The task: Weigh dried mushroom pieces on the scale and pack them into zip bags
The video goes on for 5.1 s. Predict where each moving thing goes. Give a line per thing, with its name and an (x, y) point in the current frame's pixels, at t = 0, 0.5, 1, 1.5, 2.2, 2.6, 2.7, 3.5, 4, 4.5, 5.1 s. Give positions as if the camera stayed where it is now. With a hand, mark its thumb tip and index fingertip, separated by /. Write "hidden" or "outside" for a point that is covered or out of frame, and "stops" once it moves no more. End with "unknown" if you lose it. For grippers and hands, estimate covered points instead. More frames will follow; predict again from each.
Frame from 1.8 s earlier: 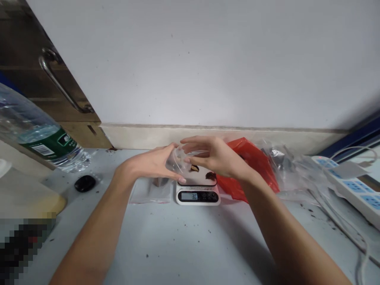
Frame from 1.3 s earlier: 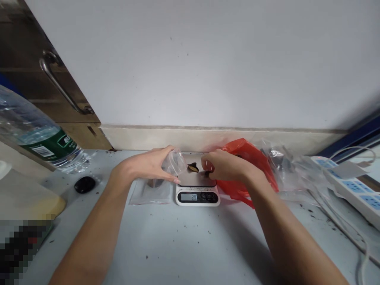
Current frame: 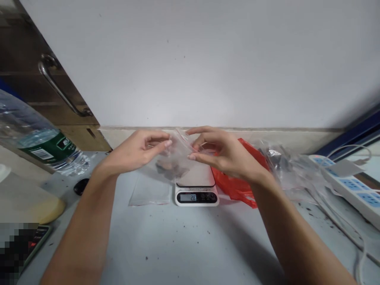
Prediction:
clear zip bag: (173, 157) (185, 161) (193, 166) (194, 166) (191, 159) (212, 163) (225, 161) (293, 161) stops
dark and tan dried mushroom pieces: (170, 169) (187, 173) (193, 176) (194, 176) (189, 170) (205, 174) (219, 169) hidden hidden hidden hidden
pale and dark dried mushroom pieces: hidden hidden hidden hidden hidden hidden hidden hidden hidden (235, 162) (238, 152)
left hand: (175, 145)/(179, 146) (178, 139)/(172, 147) (193, 146)/(185, 154) (187, 144)/(179, 151) (176, 135)/(171, 142) (215, 143)/(221, 147) (222, 143)/(228, 144) (222, 169)/(221, 174) (219, 170)/(218, 177) (208, 163)/(209, 170) (184, 161)/(183, 163)
right hand: (186, 156)/(195, 158) (194, 151)/(198, 144) (191, 148)/(195, 156) (203, 150)/(207, 155) (220, 144)/(222, 150) (211, 171)/(209, 176) (231, 160)/(217, 163) (264, 160)/(253, 161) (232, 176)/(228, 168) (232, 169)/(228, 170) (235, 151)/(224, 152)

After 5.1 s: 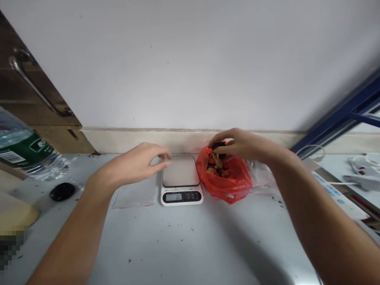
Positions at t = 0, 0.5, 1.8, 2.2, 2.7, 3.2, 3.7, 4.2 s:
clear zip bag: (135, 194) (135, 194) (142, 174) (150, 165) (154, 162) (165, 159) (151, 165) (157, 170)
pale and dark dried mushroom pieces: (218, 152) (179, 168) (177, 171) (177, 171) (177, 171) (177, 171) (178, 168) (183, 165)
left hand: (169, 162)/(169, 164) (153, 184)/(152, 179) (152, 155)/(146, 162) (160, 149)/(153, 158) (160, 154)/(157, 162) (177, 179)/(173, 131) (160, 178)/(160, 157) (165, 186)/(165, 166)
right hand: (216, 151)/(207, 152) (176, 170)/(171, 171) (181, 155)/(183, 160) (162, 160)/(170, 167) (174, 154)/(166, 157) (162, 156)/(164, 157) (174, 174)/(176, 158) (186, 168)/(178, 166)

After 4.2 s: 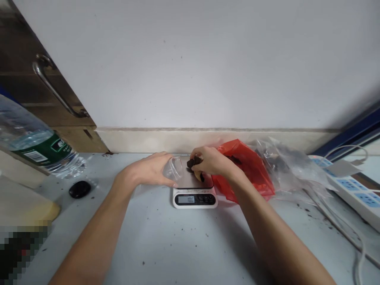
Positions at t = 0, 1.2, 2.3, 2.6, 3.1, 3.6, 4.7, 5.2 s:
clear zip bag: (169, 170) (167, 164) (163, 166) (165, 167) (179, 164) (176, 160) (168, 156) (175, 156)
pale and dark dried mushroom pieces: (195, 165) (178, 153) (151, 181) (154, 182) (180, 182) (176, 175) (163, 170) (172, 169)
left hand: (177, 187)/(176, 166) (187, 171)/(183, 152) (177, 175)/(174, 152) (181, 176)/(178, 154) (178, 137)/(179, 132) (179, 133)/(175, 138) (157, 129)/(154, 136) (159, 128)/(160, 137)
right hand: (198, 169)/(191, 166) (180, 157)/(172, 150) (197, 168)/(188, 166) (189, 149)/(179, 148) (184, 144)/(190, 149) (184, 145)/(192, 144) (188, 145)/(193, 153) (202, 144)/(204, 150)

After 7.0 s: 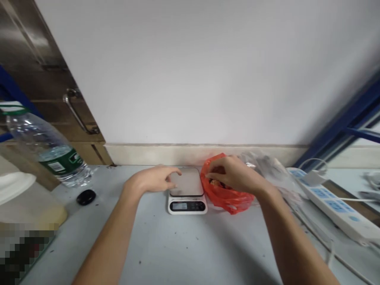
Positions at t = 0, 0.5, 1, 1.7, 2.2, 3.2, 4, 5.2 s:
clear zip bag: (266, 168) (266, 168) (266, 168) (266, 168) (266, 168) (289, 153) (193, 163) (193, 170)
pale and dark dried mushroom pieces: hidden hidden hidden hidden hidden (280, 148) (186, 167) hidden
left hand: (176, 186)/(180, 177) (173, 179)/(176, 183) (182, 176)/(177, 182) (187, 187)/(188, 179) (224, 186)/(230, 190) (236, 182)/(237, 166) (183, 150)/(177, 140) (203, 177)/(199, 187)
right hand: (210, 174)/(215, 184) (224, 175)/(219, 181) (220, 175)/(216, 181) (235, 163)/(225, 161) (252, 152)/(241, 148) (301, 155)/(293, 146) (211, 171)/(221, 176) (200, 177)/(202, 179)

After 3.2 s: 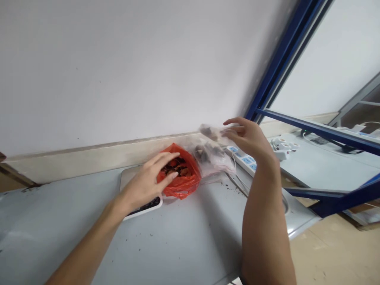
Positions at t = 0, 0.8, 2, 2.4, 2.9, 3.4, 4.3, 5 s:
clear zip bag: (218, 136) (133, 163) (134, 172) (135, 172) (135, 173) (135, 172) (136, 172) (138, 173)
pale and dark dried mushroom pieces: (213, 133) (123, 170) hidden hidden hidden hidden hidden hidden
left hand: (176, 172)/(179, 156) (116, 151)/(112, 141) (145, 175)/(143, 187) (142, 176)/(142, 189) (141, 176)/(140, 189) (138, 179)/(136, 190) (143, 171)/(143, 180) (142, 167)/(142, 176)
right hand: (225, 136)/(220, 129) (147, 168)/(162, 170) (138, 176)/(145, 177) (142, 176)/(144, 177) (145, 176)/(147, 178) (150, 172)/(149, 176) (150, 168)/(151, 170) (151, 163)/(147, 167)

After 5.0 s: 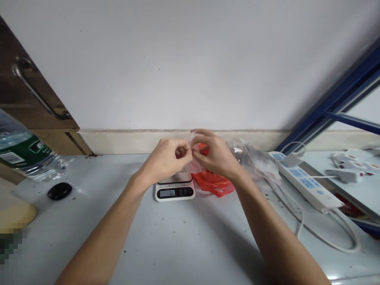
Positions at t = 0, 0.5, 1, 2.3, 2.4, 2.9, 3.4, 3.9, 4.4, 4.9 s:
clear zip bag: (258, 160) (258, 160) (258, 160) (258, 160) (258, 160) (258, 160) (258, 160) (258, 160) (258, 159) (238, 140)
clear zip bag: (187, 158) (199, 139) (212, 141) (209, 126) (196, 134) (120, 156) (125, 179) (138, 182) stops
dark and tan dried mushroom pieces: hidden hidden hidden hidden hidden hidden hidden hidden (250, 151) (228, 135)
pale and dark dried mushroom pieces: hidden (184, 143) (195, 142) hidden hidden hidden hidden hidden hidden hidden
left hand: (189, 154)/(188, 162) (178, 132)/(174, 121) (193, 131)/(182, 122) (186, 124)/(176, 121) (174, 135)/(166, 129) (117, 139)/(112, 140) (135, 168)/(139, 167) (172, 154)/(177, 150) (203, 166)/(205, 168) (200, 142)/(198, 128)
right hand: (196, 152)/(192, 155) (201, 145)/(193, 131) (224, 154)/(214, 146) (220, 134)/(223, 134) (212, 133)/(216, 132) (143, 167)/(138, 172) (137, 201)/(135, 198) (239, 133)/(234, 130) (253, 153)/(262, 151) (239, 138)/(244, 130)

